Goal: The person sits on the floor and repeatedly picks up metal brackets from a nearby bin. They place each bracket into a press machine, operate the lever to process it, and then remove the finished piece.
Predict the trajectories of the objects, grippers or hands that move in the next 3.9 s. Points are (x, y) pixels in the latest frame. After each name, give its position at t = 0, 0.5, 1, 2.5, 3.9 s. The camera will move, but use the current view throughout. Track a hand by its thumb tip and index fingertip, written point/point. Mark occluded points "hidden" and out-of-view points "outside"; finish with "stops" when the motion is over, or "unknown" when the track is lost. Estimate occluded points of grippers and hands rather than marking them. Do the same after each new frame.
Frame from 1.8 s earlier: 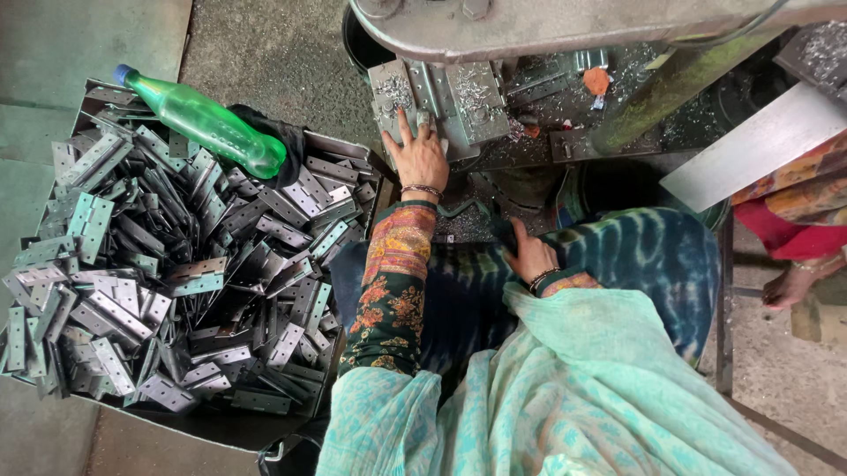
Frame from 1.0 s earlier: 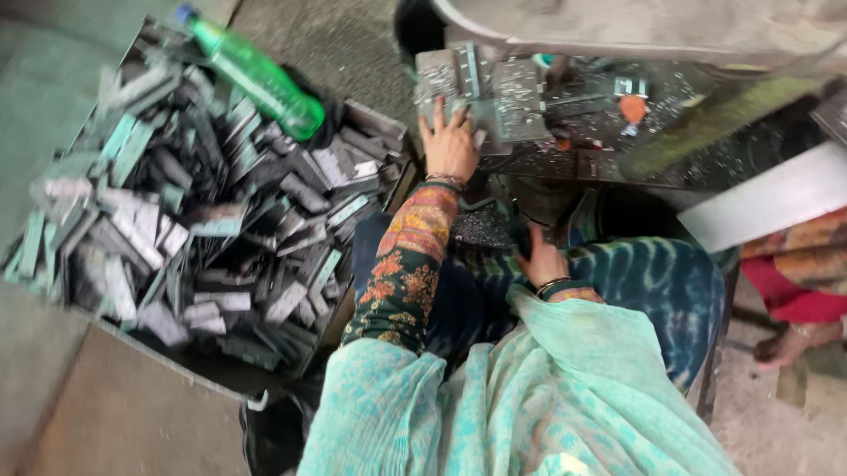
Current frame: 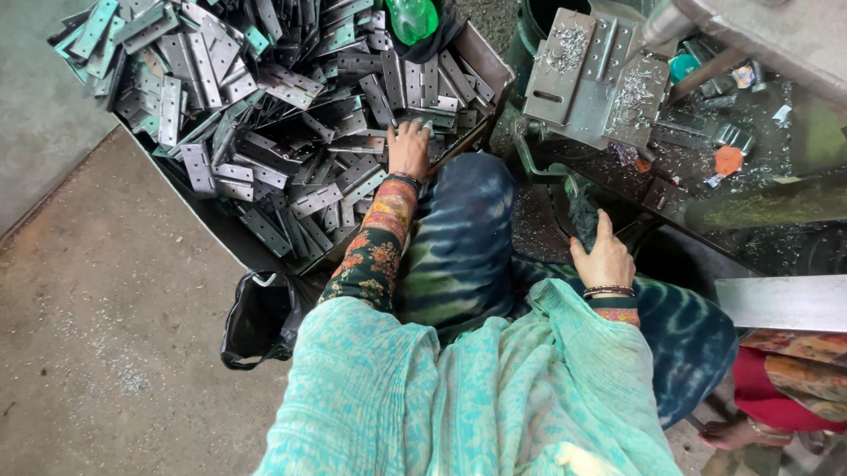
steel hinge bracket with holes: hidden (451, 112) (462, 110) (583, 99) (592, 68)
left hand: (421, 146)/(426, 128) (456, 129)/(463, 120) (454, 124)/(466, 108) (565, 137)/(583, 121) (566, 104)/(567, 98)
right hand: (573, 241)/(604, 208) (575, 240)/(606, 208) (572, 240)/(603, 207) (570, 240)/(604, 208) (561, 244)/(590, 222)

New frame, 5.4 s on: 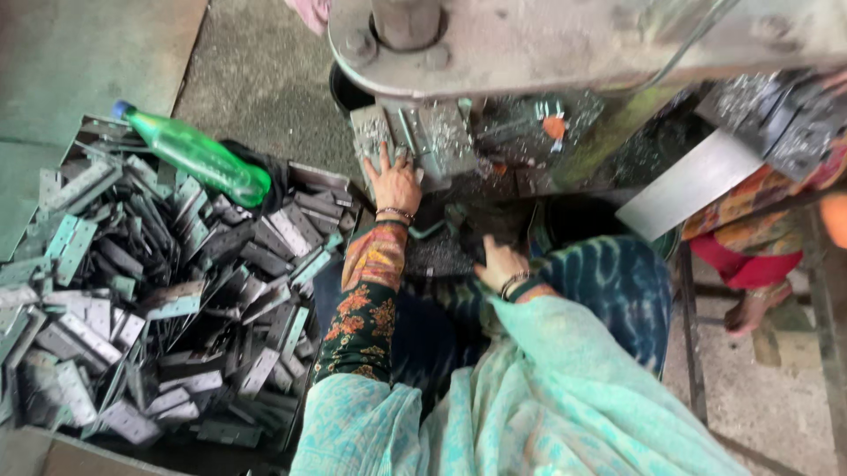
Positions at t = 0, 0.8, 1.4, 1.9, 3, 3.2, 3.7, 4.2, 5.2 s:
press lever with black wrapped handle: (472, 243) (468, 245) (461, 243) (461, 243) (471, 267) (473, 255) (472, 258) (472, 249) (469, 267)
steel hinge bracket with holes: (408, 135) (416, 166) (441, 173) (419, 167) (413, 163) (414, 159) (410, 144) (404, 120) (400, 111)
left hand: (418, 171)/(410, 160) (409, 192)/(409, 181) (416, 177)/(412, 169) (403, 178)/(392, 162) (419, 189)/(413, 183) (417, 186)/(412, 177) (421, 169)/(411, 165) (411, 167)/(406, 150) (390, 191)/(378, 173)
right hand: (477, 268)/(488, 242) (469, 263)/(484, 234) (458, 187)/(462, 167) (444, 200)/(425, 178) (470, 277)/(478, 246) (478, 277)/(483, 240) (476, 274)/(483, 238) (474, 270)/(484, 237) (488, 274)/(484, 244)

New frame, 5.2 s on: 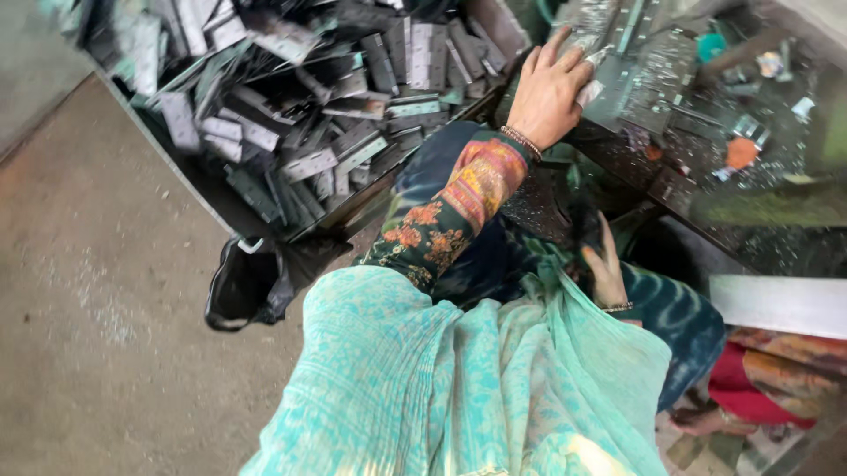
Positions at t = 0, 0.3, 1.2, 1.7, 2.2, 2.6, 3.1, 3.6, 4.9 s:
press lever with black wrapped handle: (586, 227) (582, 227) (588, 227) (592, 230) (604, 218) (603, 211) (582, 204) stops
steel hinge bracket with holes: hidden hidden hidden (483, 69) (616, 109) (613, 71) (627, 49) (629, 41) (625, 35)
left hand: (578, 96)/(587, 66) (463, 116)/(456, 96) (402, 154)/(395, 125) (489, 70)/(478, 29) (603, 145)/(611, 108) (602, 108)/(605, 89) (606, 95)/(617, 68) (610, 86)/(603, 67) (605, 50)/(618, 32)
right hand: (584, 245)/(601, 216) (590, 242)/(597, 209) (594, 242)/(602, 208) (587, 244)/(599, 212) (589, 245)/(599, 214) (576, 236)/(609, 205) (559, 224)/(592, 204) (557, 229)/(592, 205) (560, 221)/(591, 203)

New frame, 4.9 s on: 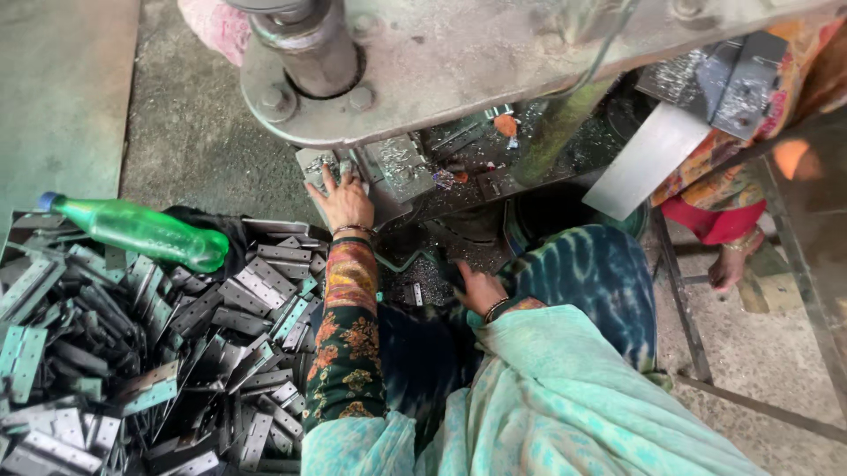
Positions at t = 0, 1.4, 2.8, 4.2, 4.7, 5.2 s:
steel hinge bracket with holes: (360, 167) (370, 186) (378, 209) (366, 175) stops
left hand: (358, 185)/(355, 168) (386, 219)/(373, 211) (376, 228)/(361, 214) (373, 216)/(370, 199) stops
right hand: (455, 289)/(459, 258) (457, 289)/(464, 263) (411, 228)/(391, 214) (459, 293)/(463, 261) (461, 295)/(465, 264) (455, 286)/(462, 260)

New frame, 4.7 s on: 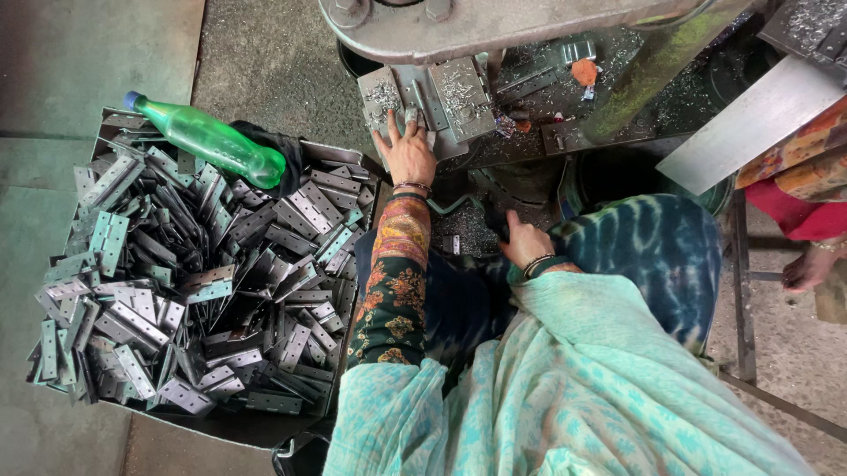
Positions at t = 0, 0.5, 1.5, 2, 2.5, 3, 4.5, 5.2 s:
press lever with black wrapped handle: (496, 221) (489, 207) (493, 215) (495, 220) (491, 208) (497, 221) (514, 236) (513, 232)
steel hinge bracket with holes: (421, 103) (419, 101) (413, 87) (418, 97) (411, 86) (414, 83) (413, 98) (413, 98)
left hand: (419, 146)/(420, 129) (419, 146)/(419, 130) (414, 128)/(412, 116) (416, 136)/(416, 124) (412, 119)/(412, 102) (409, 110)/(408, 95) (339, 261)/(335, 243) (340, 266)/(340, 245)
right hand: (501, 241)/(510, 210) (497, 231)/(507, 205) (498, 240)/(508, 207) (498, 241)/(508, 210) (497, 234)/(507, 205) (497, 237)/(508, 209) (521, 258)/(506, 218) (521, 254)/(507, 214)

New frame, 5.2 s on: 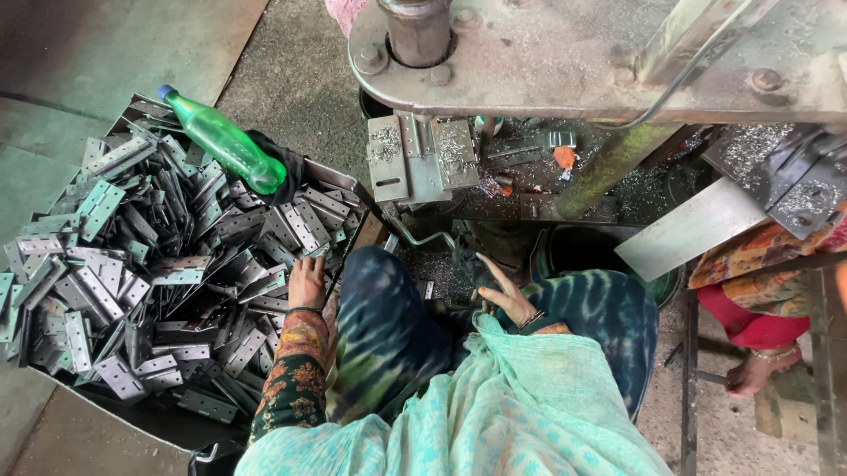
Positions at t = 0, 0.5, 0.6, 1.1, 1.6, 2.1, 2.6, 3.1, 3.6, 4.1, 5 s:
press lever with black wrapped handle: (479, 272) (479, 272) (479, 271) (477, 272) (476, 269) (468, 270) (470, 274) (471, 274) (469, 257) (473, 268) (470, 262)
steel hinge bracket with holes: hidden (302, 251) (300, 248) (360, 166) (423, 177) (424, 163) (422, 142) (426, 151) (422, 146) (424, 146) (421, 136)
left hand: (317, 275)/(322, 255) (302, 268)/(300, 250) (301, 265)/(300, 248) (367, 176)/(353, 158) (432, 208)/(433, 186) (430, 191)/(431, 174) (432, 186)/(434, 171) (432, 180)/(424, 179) (424, 179)/(423, 179) (424, 174)/(421, 169) (422, 175)/(420, 166)
right hand: (482, 292)/(477, 256) (485, 290)/(481, 255) (485, 289)/(482, 255) (483, 290)/(481, 254) (483, 291)/(480, 258) (470, 296)/(482, 256) (466, 289)/(486, 266) (468, 294)/(486, 264) (470, 278)/(486, 254) stops

